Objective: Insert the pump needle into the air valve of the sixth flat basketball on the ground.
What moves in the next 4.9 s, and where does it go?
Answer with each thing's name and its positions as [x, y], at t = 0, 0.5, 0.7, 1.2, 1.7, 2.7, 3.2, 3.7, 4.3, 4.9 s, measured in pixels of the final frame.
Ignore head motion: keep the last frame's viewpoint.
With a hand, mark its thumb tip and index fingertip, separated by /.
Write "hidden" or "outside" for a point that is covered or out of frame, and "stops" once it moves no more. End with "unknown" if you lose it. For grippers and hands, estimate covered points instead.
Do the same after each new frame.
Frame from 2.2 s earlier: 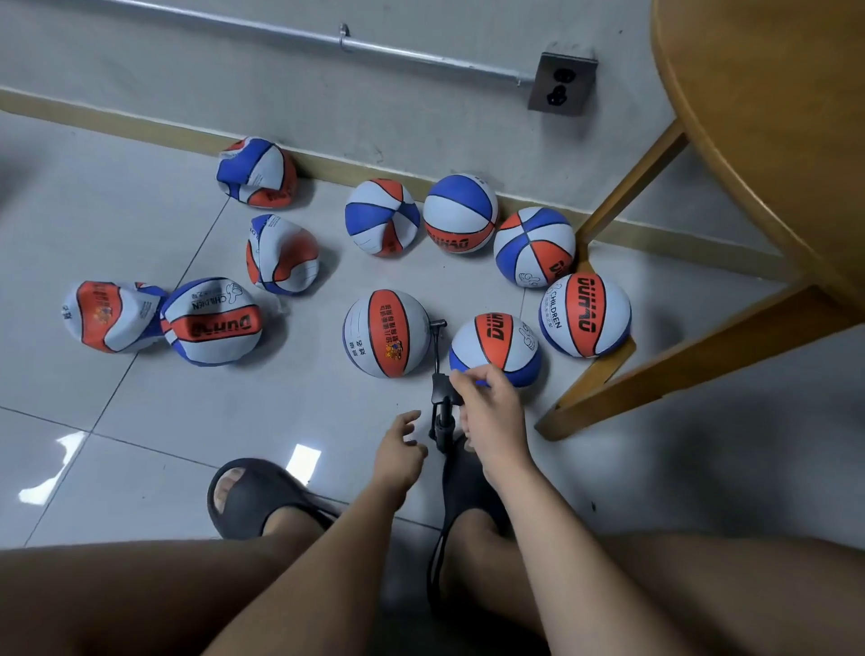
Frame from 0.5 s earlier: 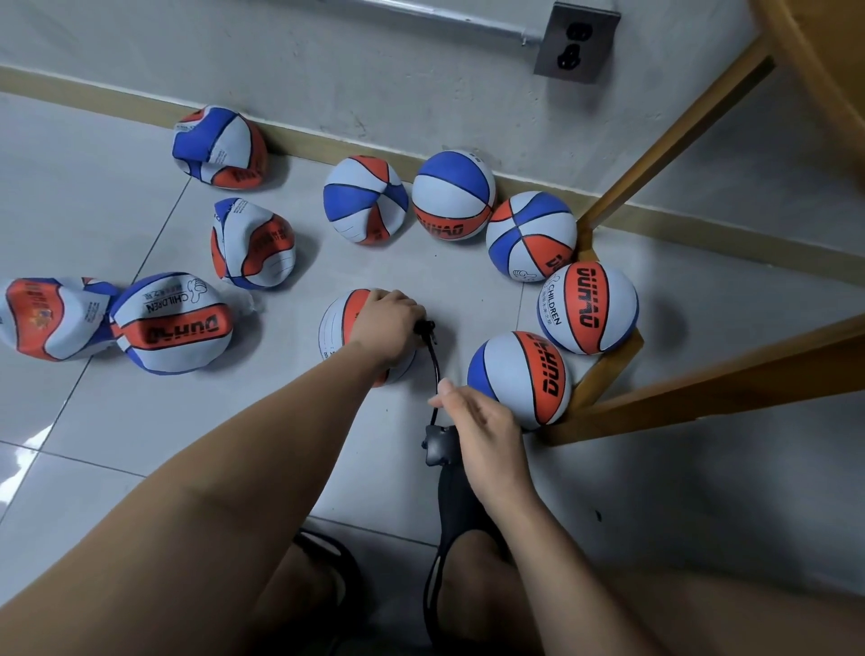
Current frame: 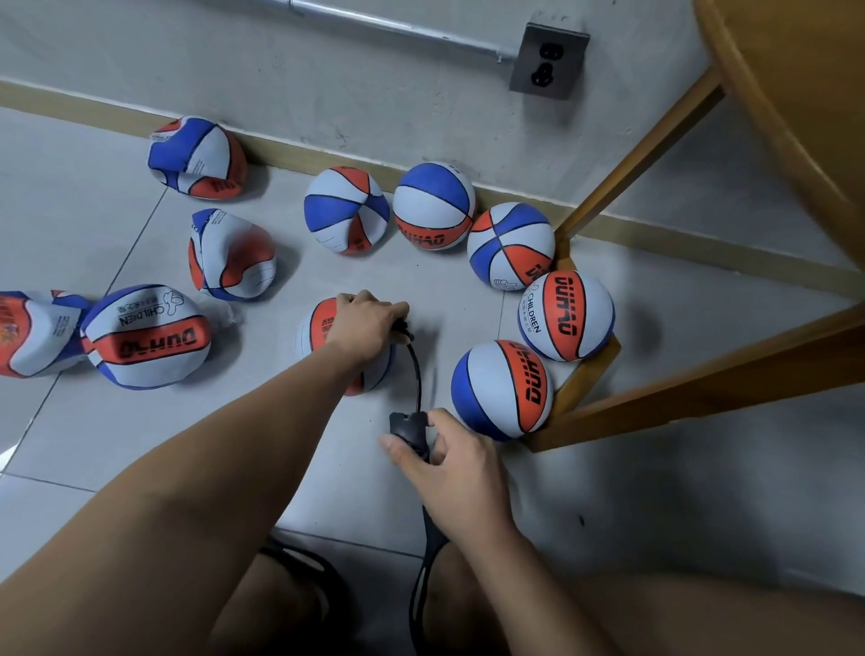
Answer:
black hand air pump: [411, 433] [424, 425] [427, 425] [435, 433] [448, 429] [441, 433] [402, 424] [399, 418] [413, 422] [427, 438]
red, white and blue basketball: [346, 345] [344, 342] [363, 353] [374, 351] [440, 288] [461, 300] stops
red, white and blue basketball: [146, 337] [146, 337] [146, 337] [146, 337] [146, 337] [146, 337] [132, 338] [152, 343] [260, 382] [297, 372]
left hand: [406, 333]/[387, 327] [436, 335]/[419, 319] [426, 333]/[405, 282] [411, 374]/[361, 315] [465, 280]/[402, 252] [322, 301]/[317, 298] [155, 337]/[138, 305] [163, 346]/[101, 328] [233, 366]/[223, 367] [254, 365]/[279, 370]
right hand: [388, 439]/[425, 441] [407, 419]/[435, 436] [406, 415]/[438, 436] [418, 429]/[436, 443] [432, 423]/[447, 440] [431, 417]/[445, 437] [389, 410]/[403, 434] [392, 402]/[398, 429] [404, 400]/[417, 429] [447, 374]/[443, 377]

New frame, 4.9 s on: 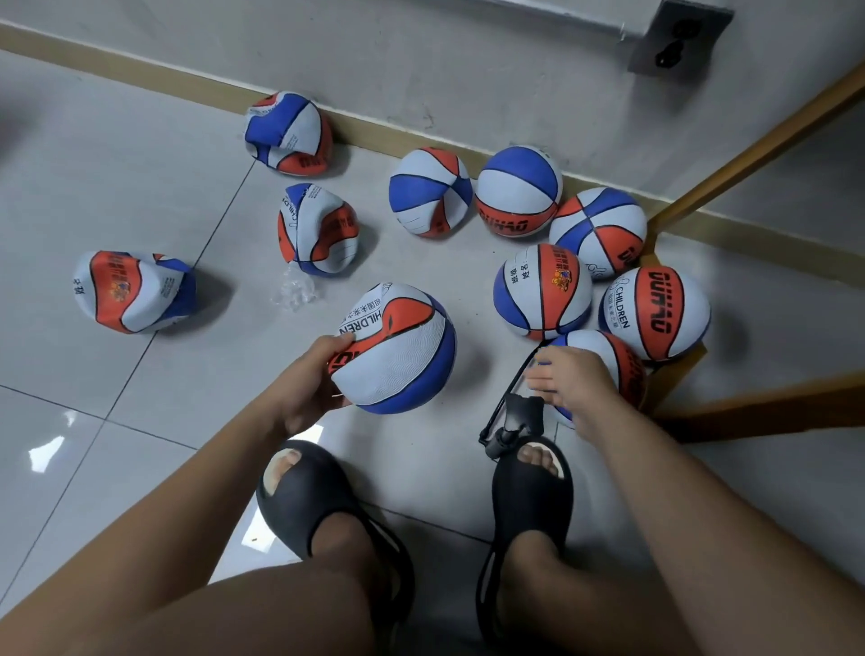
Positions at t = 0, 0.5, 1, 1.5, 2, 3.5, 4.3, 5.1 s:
black hand air pump: [515, 425] [535, 456] [532, 459] [527, 455] [521, 456] stops
red, white and blue basketball: [393, 348] [375, 349] [344, 362] [362, 356] [381, 336] [443, 348] stops
left hand: [353, 338]/[369, 345] [343, 353]/[357, 358] [312, 366]/[319, 382] [325, 349]/[332, 357] [347, 349]/[352, 341] [432, 366]/[402, 336] [430, 360]/[410, 322] [436, 359]/[416, 322]
right hand: [540, 362]/[535, 365] [505, 368]/[502, 374] [461, 369]/[464, 378] [439, 349]/[429, 352] [452, 340]/[440, 340] [499, 334]/[495, 336] [469, 358]/[489, 373] [465, 360]/[483, 371]

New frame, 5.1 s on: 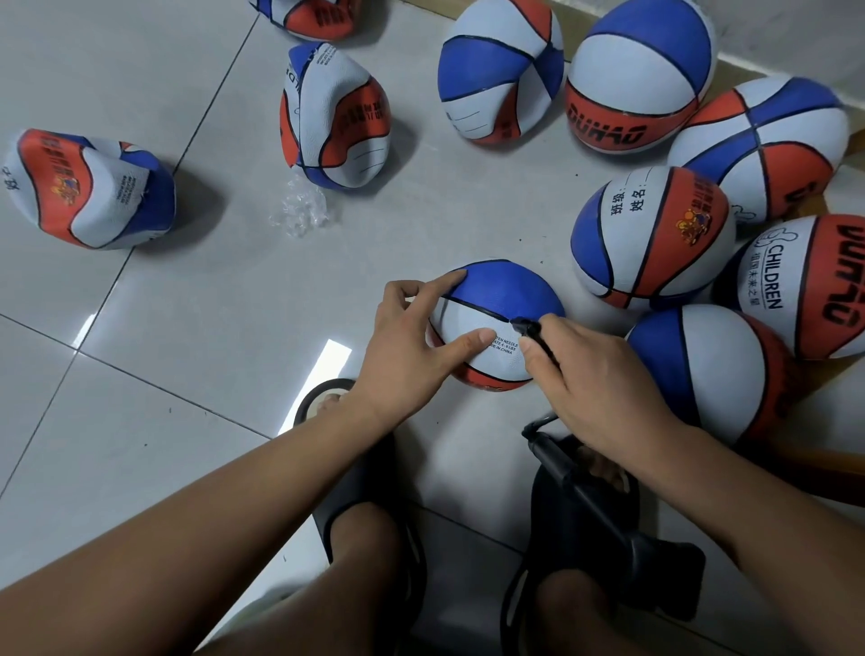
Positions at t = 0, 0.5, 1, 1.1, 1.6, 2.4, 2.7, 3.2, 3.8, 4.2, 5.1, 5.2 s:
black hand air pump: [604, 511] [608, 512] [610, 511] [611, 512] [607, 505] [606, 504] [606, 504] [607, 507] [597, 497] [596, 495] [606, 508] [621, 538]
red, white and blue basketball: [496, 325] [503, 326] [504, 321] [504, 319] [503, 318] [506, 319] [503, 319] [505, 319] [504, 318] [503, 319] [518, 347] [525, 369]
left hand: [485, 331]/[460, 272] [496, 339]/[471, 277] [489, 340]/[473, 275] [490, 339]/[475, 274] [489, 337]/[478, 271] [471, 318]/[476, 274] [467, 318]/[473, 274] [473, 316]/[476, 273] [473, 318]/[476, 275] [477, 317]/[479, 276] [551, 319]/[550, 303] [601, 326]/[594, 306]
right hand: [529, 339]/[556, 360] [520, 329]/[545, 346] [516, 317]/[535, 328] [519, 314]/[538, 329] [521, 322]/[550, 327] [532, 294]/[549, 309] [516, 306]/[533, 319] [526, 301]/[541, 319] [528, 324]/[533, 330] [529, 327]/[533, 335] [578, 330]/[622, 338] [579, 392]/[638, 397]

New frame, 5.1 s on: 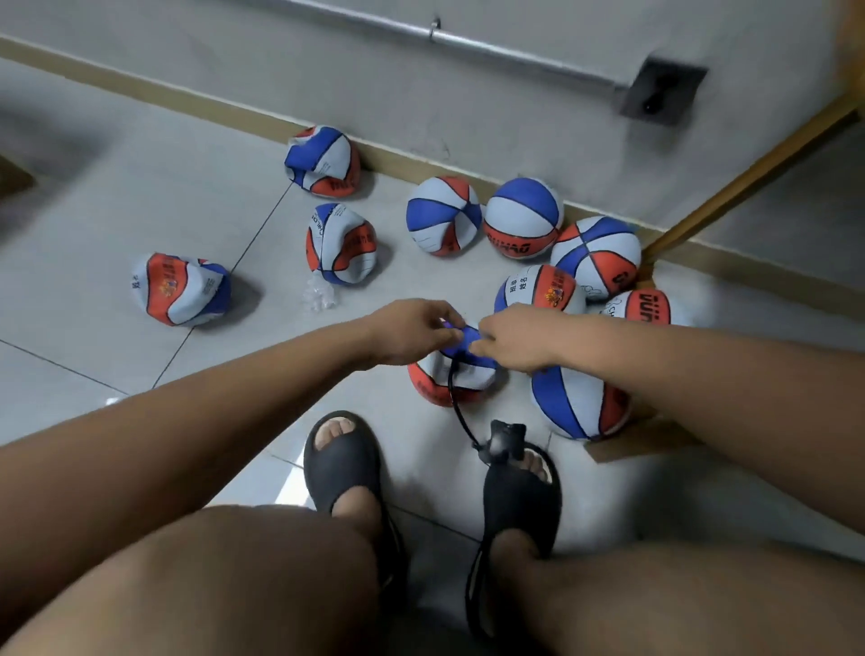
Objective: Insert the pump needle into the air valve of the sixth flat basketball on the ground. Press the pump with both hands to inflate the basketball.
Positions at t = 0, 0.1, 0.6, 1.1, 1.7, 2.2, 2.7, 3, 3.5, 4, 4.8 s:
black hand air pump: [501, 444] [502, 447] [525, 492] [506, 459] [518, 475] [539, 479] [578, 474] [568, 467] [550, 479] [566, 451] [565, 462]
left hand: [457, 333]/[460, 330] [468, 326]/[471, 323] [563, 324]/[547, 317] [465, 465]/[472, 461] [510, 435]/[516, 462] [541, 461]/[529, 478] [576, 441]/[570, 455] [557, 456]/[551, 459] [548, 477]/[537, 483] [562, 413]/[545, 427] [564, 442]/[549, 448]
right hand: [474, 341]/[499, 347] [468, 362]/[502, 370] [531, 454]/[540, 459] [543, 450]/[536, 453] [533, 446]/[523, 435] [555, 468]/[546, 449] [600, 451]/[601, 451] [579, 459]/[583, 460] [553, 484]/[553, 488] [594, 449]/[591, 447] [658, 421]/[642, 395]

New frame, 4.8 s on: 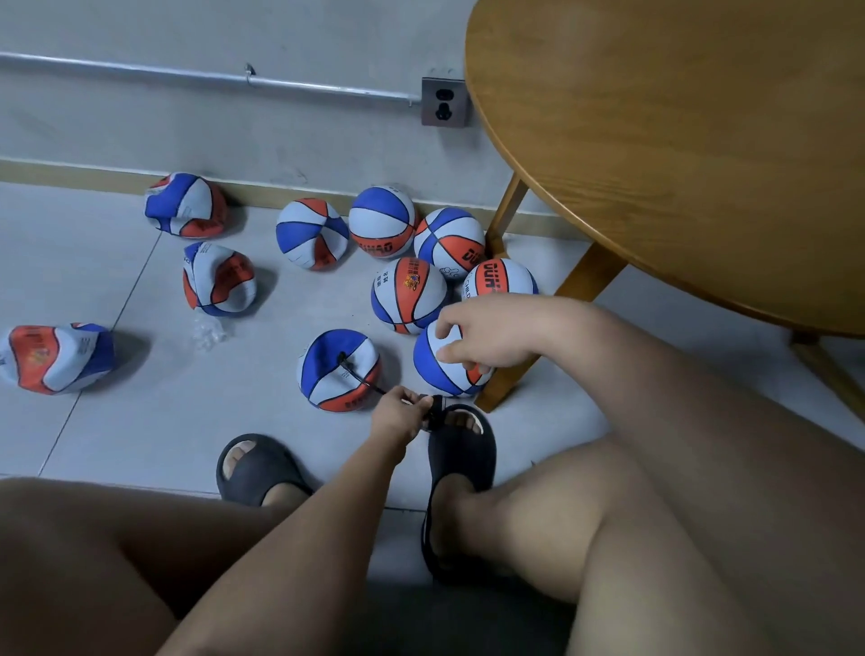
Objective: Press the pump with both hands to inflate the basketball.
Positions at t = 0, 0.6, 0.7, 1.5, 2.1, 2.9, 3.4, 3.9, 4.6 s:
black hand air pump: [434, 413] [434, 412] [434, 411] [428, 395] [424, 410] [424, 410] [424, 386] [432, 408] [436, 393]
left hand: [431, 397]/[419, 405] [436, 393]/[424, 402] [432, 398]/[420, 407] [428, 376]/[423, 389] [418, 399]/[415, 410] [418, 395]/[411, 409] [431, 355]/[419, 362] [432, 399]/[422, 410] [440, 373]/[427, 382]
right hand: [440, 349]/[439, 336] [440, 363]/[439, 360] [430, 358]/[428, 354] [438, 373]/[436, 388] [432, 395]/[433, 404] [428, 406]/[431, 408] [441, 361]/[442, 364] [440, 404]/[442, 410] [447, 380]/[449, 386]

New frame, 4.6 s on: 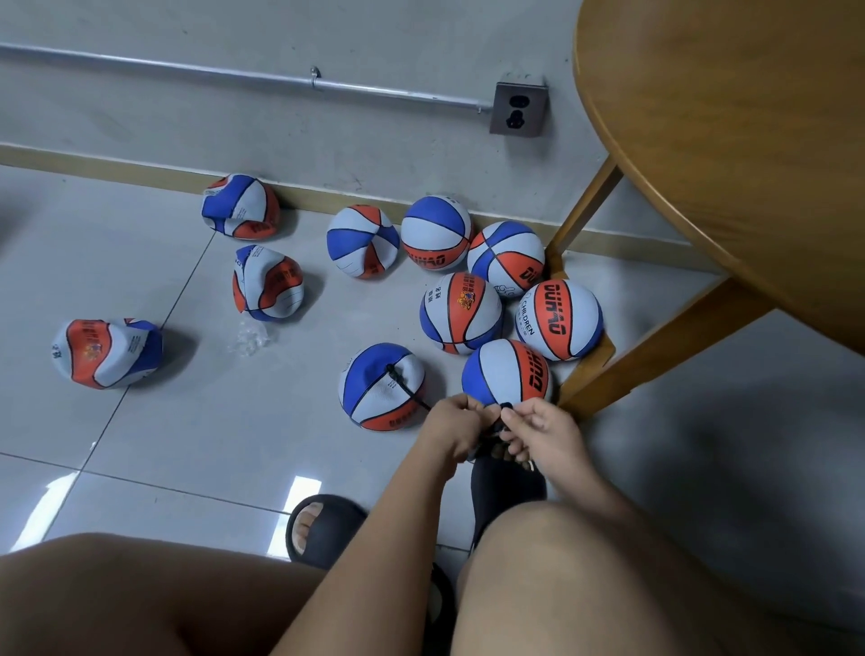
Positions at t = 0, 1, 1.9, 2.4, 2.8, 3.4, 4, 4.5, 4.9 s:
black hand air pump: [492, 429] [491, 428] [489, 423] [479, 453] [482, 418] [483, 446] [482, 422] [478, 457] [481, 414]
left hand: [497, 407]/[483, 416] [492, 404]/[481, 422] [492, 386]/[481, 419] [481, 438]/[472, 461] [494, 373]/[483, 396] [483, 435]/[471, 449] [491, 389]/[477, 397] [482, 446]/[468, 456] [488, 377]/[472, 389]
right hand: [505, 414]/[506, 421] [504, 415]/[504, 420] [502, 398]/[506, 425] [489, 449]/[492, 470] [504, 382]/[508, 410] [492, 441]/[491, 463] [497, 395]/[504, 427] [486, 451]/[489, 483] [496, 387]/[496, 421]

